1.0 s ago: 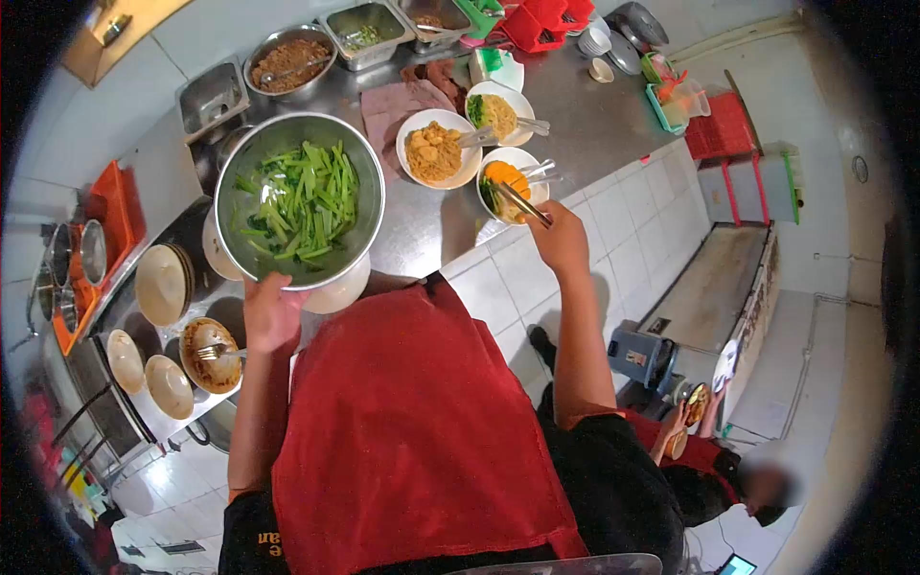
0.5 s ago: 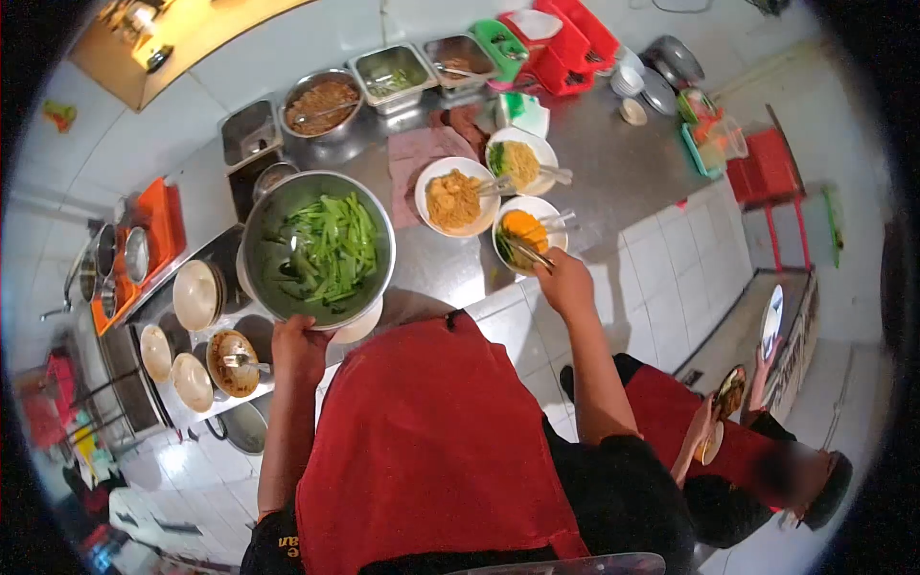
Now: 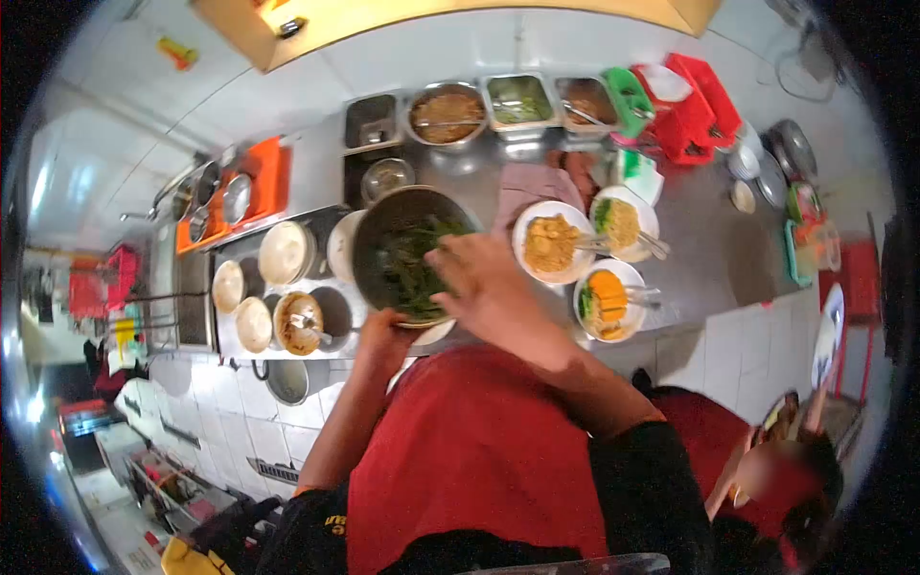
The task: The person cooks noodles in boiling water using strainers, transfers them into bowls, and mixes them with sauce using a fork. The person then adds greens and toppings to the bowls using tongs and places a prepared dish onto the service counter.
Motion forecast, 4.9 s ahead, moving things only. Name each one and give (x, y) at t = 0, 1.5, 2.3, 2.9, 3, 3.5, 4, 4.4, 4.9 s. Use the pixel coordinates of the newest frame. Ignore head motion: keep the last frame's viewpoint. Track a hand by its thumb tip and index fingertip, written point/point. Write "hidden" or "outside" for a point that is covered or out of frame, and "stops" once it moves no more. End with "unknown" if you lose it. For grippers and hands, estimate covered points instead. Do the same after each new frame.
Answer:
steel bowl of leafy greens: (414, 256) (284, 149) stops
white bowl of sauced noodles with cutlery: (553, 241) (552, 242) (339, 223) (310, 247) (322, 240) (361, 192) (481, 120) (523, 103) (423, 116)
small metal topping spoon: (579, 112) (579, 112) (579, 112) (577, 106) (578, 101) (579, 99) (581, 95) (524, 79) (586, 101)
left hand: (399, 309)/(408, 288) (397, 321)/(382, 294) (290, 242)/(318, 220) (270, 271)/(289, 252) (279, 265)/(300, 247) (310, 202)/(340, 188) (439, 110)/(467, 103) (484, 89)/(511, 89) (375, 110)/(406, 102)
right hand: (452, 288)/(449, 257) (549, 272)/(546, 262) (492, 190)/(491, 192) (590, 112)/(588, 111) (591, 107)/(592, 106) (600, 136)/(602, 139) (590, 105)/(584, 106) (545, 96)/(539, 83) (595, 111)/(596, 106)

